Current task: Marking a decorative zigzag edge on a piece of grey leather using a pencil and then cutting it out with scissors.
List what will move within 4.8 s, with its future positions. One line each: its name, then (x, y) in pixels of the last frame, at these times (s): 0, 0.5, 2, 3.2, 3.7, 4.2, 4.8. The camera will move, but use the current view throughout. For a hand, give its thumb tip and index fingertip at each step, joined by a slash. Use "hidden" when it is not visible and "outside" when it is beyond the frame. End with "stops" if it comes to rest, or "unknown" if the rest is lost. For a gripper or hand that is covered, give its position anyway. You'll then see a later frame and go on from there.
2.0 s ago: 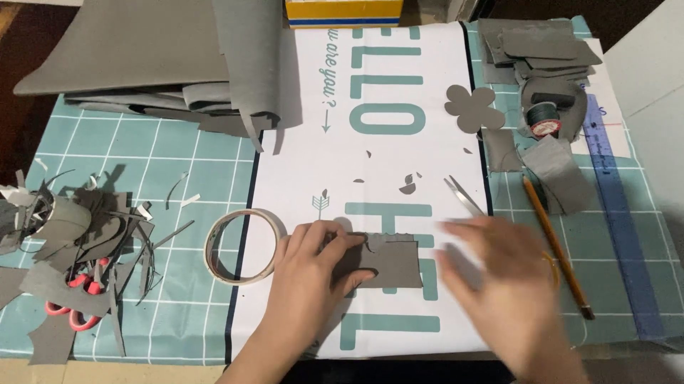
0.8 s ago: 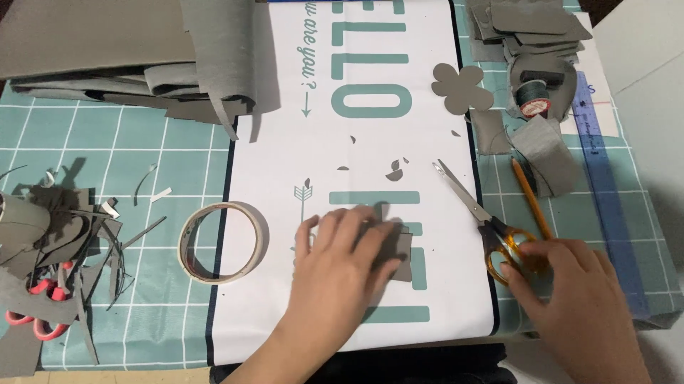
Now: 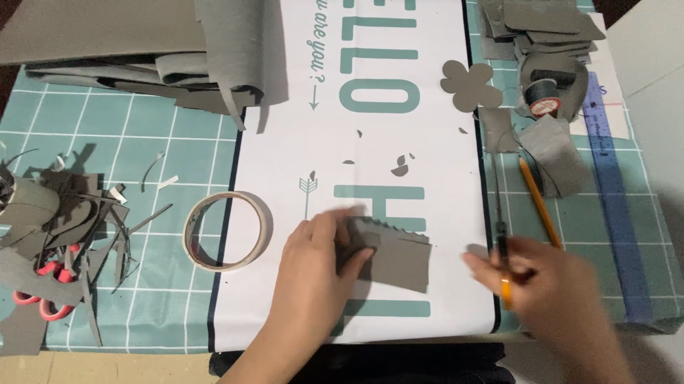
grey leather piece with zigzag edge: (379, 257) (388, 276) (369, 269) (367, 269) (364, 265) (363, 263) (359, 254)
orange-handled scissors: (501, 233) (476, 236) (488, 313) (448, 311) (445, 307) (444, 302) (440, 301)
left hand: (360, 250)/(352, 223) (402, 304)/(377, 243) (413, 270)/(400, 242) (412, 269)/(404, 261) (408, 264)/(396, 252) (408, 261)/(398, 256) (405, 257)/(401, 264)
right hand: (469, 269)/(490, 277) (434, 282)/(450, 268) (458, 350)/(477, 345) (417, 348)/(413, 344) (412, 345)/(403, 323) (413, 339)/(400, 319) (415, 337)/(439, 365)

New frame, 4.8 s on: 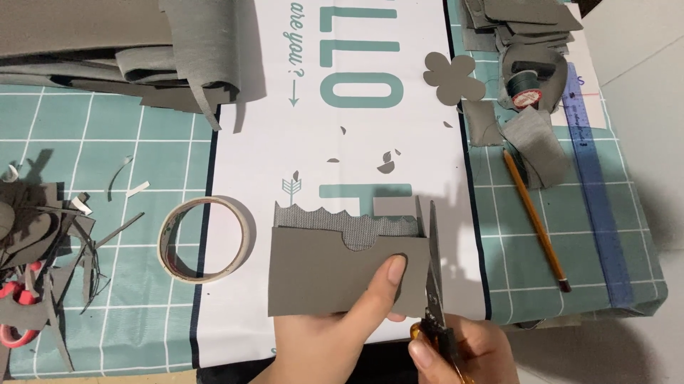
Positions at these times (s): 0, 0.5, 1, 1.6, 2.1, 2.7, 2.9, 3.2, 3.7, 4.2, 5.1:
grey leather piece with zigzag edge: (348, 266) (341, 258) (338, 252) (317, 241) (365, 267) (373, 295) (372, 300) (385, 329) (386, 333) (379, 330) (357, 339)
orange-handled scissors: (435, 309) (436, 307) (441, 315) (471, 271) (453, 255) (443, 315) (439, 320) (442, 325) (437, 325) (438, 325) (446, 336)
left hand: (398, 267)/(393, 273) (388, 265)/(386, 264) (385, 267)/(380, 264) (353, 255)/(352, 229) (380, 259)/(392, 264) (376, 261)/(378, 269) (375, 261)/(385, 264) (390, 283)/(393, 297) (396, 295)/(385, 308) (393, 283)/(388, 305) (388, 299)/(391, 311)
right hand: (408, 341)/(434, 368) (417, 343)/(448, 370) (428, 350)/(462, 371) (479, 311)/(463, 338) (409, 304)/(410, 288) (429, 352)/(452, 360) (424, 358)/(448, 365) (426, 366)/(454, 375) (431, 345)/(465, 355) (423, 364)/(453, 376) (425, 379)/outside

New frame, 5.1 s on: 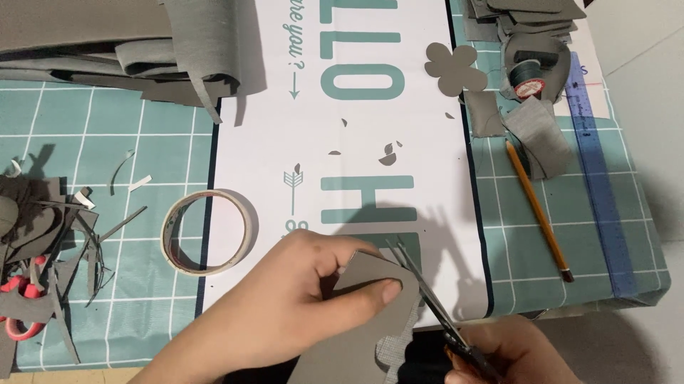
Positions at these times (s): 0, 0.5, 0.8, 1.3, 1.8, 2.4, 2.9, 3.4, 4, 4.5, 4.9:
grey leather piece with zigzag edge: (361, 331) (343, 330) (343, 317) (390, 274) (441, 257) (530, 243) (526, 257) (500, 261) (472, 244) (437, 240) (426, 213)
orange-handled scissors: (449, 329) (449, 341) (441, 325) (453, 264) (532, 223) (683, 243) (670, 248) (633, 241) (596, 208) (553, 196) (531, 166)
left hand: (392, 291)/(395, 303) (381, 292)/(360, 310) (373, 284)/(353, 302) (376, 259)/(371, 231) (400, 246)/(391, 247) (449, 210)/(469, 160) (425, 158)/(416, 148) (367, 192)/(353, 138) (321, 186)/(338, 181) (375, 185)/(384, 150) (434, 207)/(424, 201)
right hand: (428, 371)/(479, 376) (432, 373)/(446, 382) (428, 364)/(454, 371) (433, 306)/(436, 296) (478, 259)/(494, 274) (590, 257)/(596, 270) (584, 266)/(591, 277) (550, 270)/(567, 275) (521, 244)/(530, 246) (497, 247)/(520, 240) (479, 211)/(476, 202)

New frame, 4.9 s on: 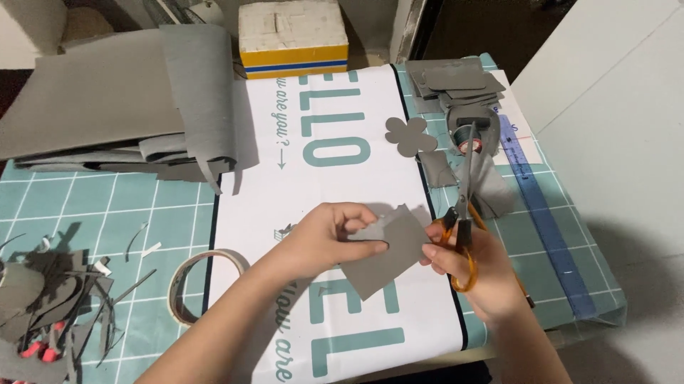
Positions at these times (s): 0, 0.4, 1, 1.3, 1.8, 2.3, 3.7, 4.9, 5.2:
grey leather piece with zigzag edge: (385, 252) (374, 256) (381, 243) (379, 275) (361, 278) (361, 278) (354, 284) stops
orange-handled scissors: (463, 208) (465, 218) (470, 218) (426, 241) (440, 245) hidden (432, 326) (436, 337) (440, 343)
left hand: (385, 246)/(377, 242) (379, 243)/(367, 251) (369, 249)/(392, 256) (395, 284)/(384, 255) (384, 253)/(358, 263) (385, 251)/(369, 261) (382, 254)/(378, 264) (380, 247)/(370, 264) (381, 248)/(365, 265)
right hand: (430, 247)/(428, 240) (418, 249)/(424, 242) (422, 255)/(424, 248) (415, 276)/(414, 269) (413, 286)/(415, 277) unknown

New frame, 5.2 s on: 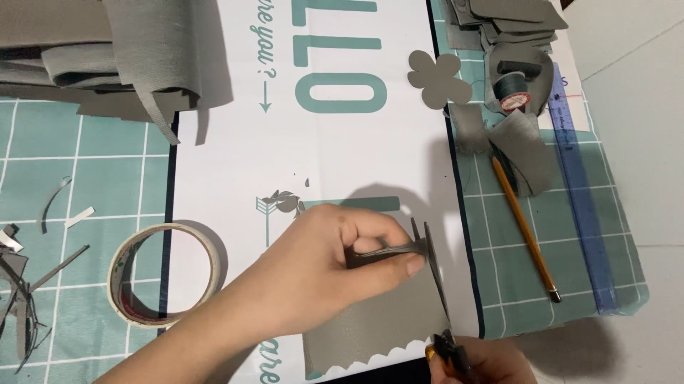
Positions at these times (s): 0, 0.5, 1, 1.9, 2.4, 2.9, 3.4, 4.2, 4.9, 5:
grey leather piece with zigzag edge: (374, 309) (372, 311) (373, 305) (377, 312) (378, 303) (379, 302) (375, 308) (370, 306) (362, 345) (369, 325)
orange-handled scissors: (447, 336) (447, 336) (461, 301) (515, 296) (490, 292) (446, 339) (443, 337) (437, 331) (456, 269) (470, 257)
left hand: (422, 263)/(396, 288) (419, 263)/(396, 286) (416, 256)/(403, 279) (429, 317)/(369, 297) (421, 312)/(371, 307) (426, 297)/(355, 295) (423, 296)/(337, 268) (423, 291)/(363, 295) (426, 376)/(426, 272) (421, 335)/(419, 244)
right hand: (441, 360)/(432, 357) (441, 369)/(432, 360) (453, 350)/outside (438, 315)/(445, 312) (428, 321)/(437, 316) (424, 383)/(429, 380) outside (419, 374)/outside (415, 306)/(423, 303) (429, 296)/(439, 292)

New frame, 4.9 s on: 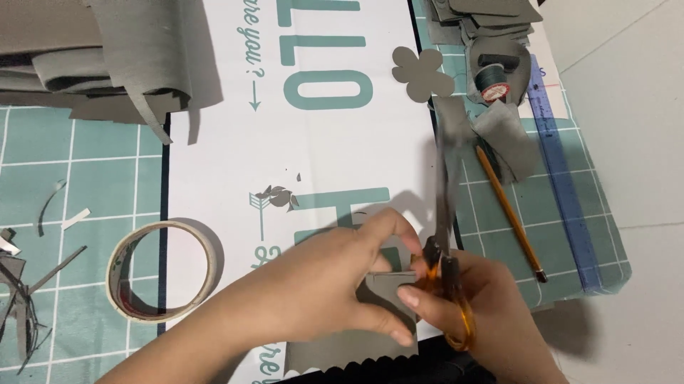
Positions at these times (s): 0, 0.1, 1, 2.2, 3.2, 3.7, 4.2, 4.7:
grey leather piece with zigzag edge: (355, 325) (361, 306) (363, 174) (377, 176) (375, 173) (375, 173) (374, 173) (373, 189)
orange-handled scissors: (442, 251) (455, 238) (470, 242) (424, 288) (422, 287) (422, 286) (419, 287) (416, 288)
left hand: (414, 345)/(412, 253) (407, 307)/(404, 226) (412, 221)/(400, 234) (416, 230)/(402, 199) (419, 226)/(401, 195) (419, 227)/(402, 196) (416, 218)/(405, 196) (407, 210)/(402, 208)
right hand: (405, 288)/(413, 286) (418, 277)/(428, 274) (427, 280)/(419, 285) (415, 318)/(413, 311) (405, 323)/(410, 326) (404, 325)/(405, 325) unknown

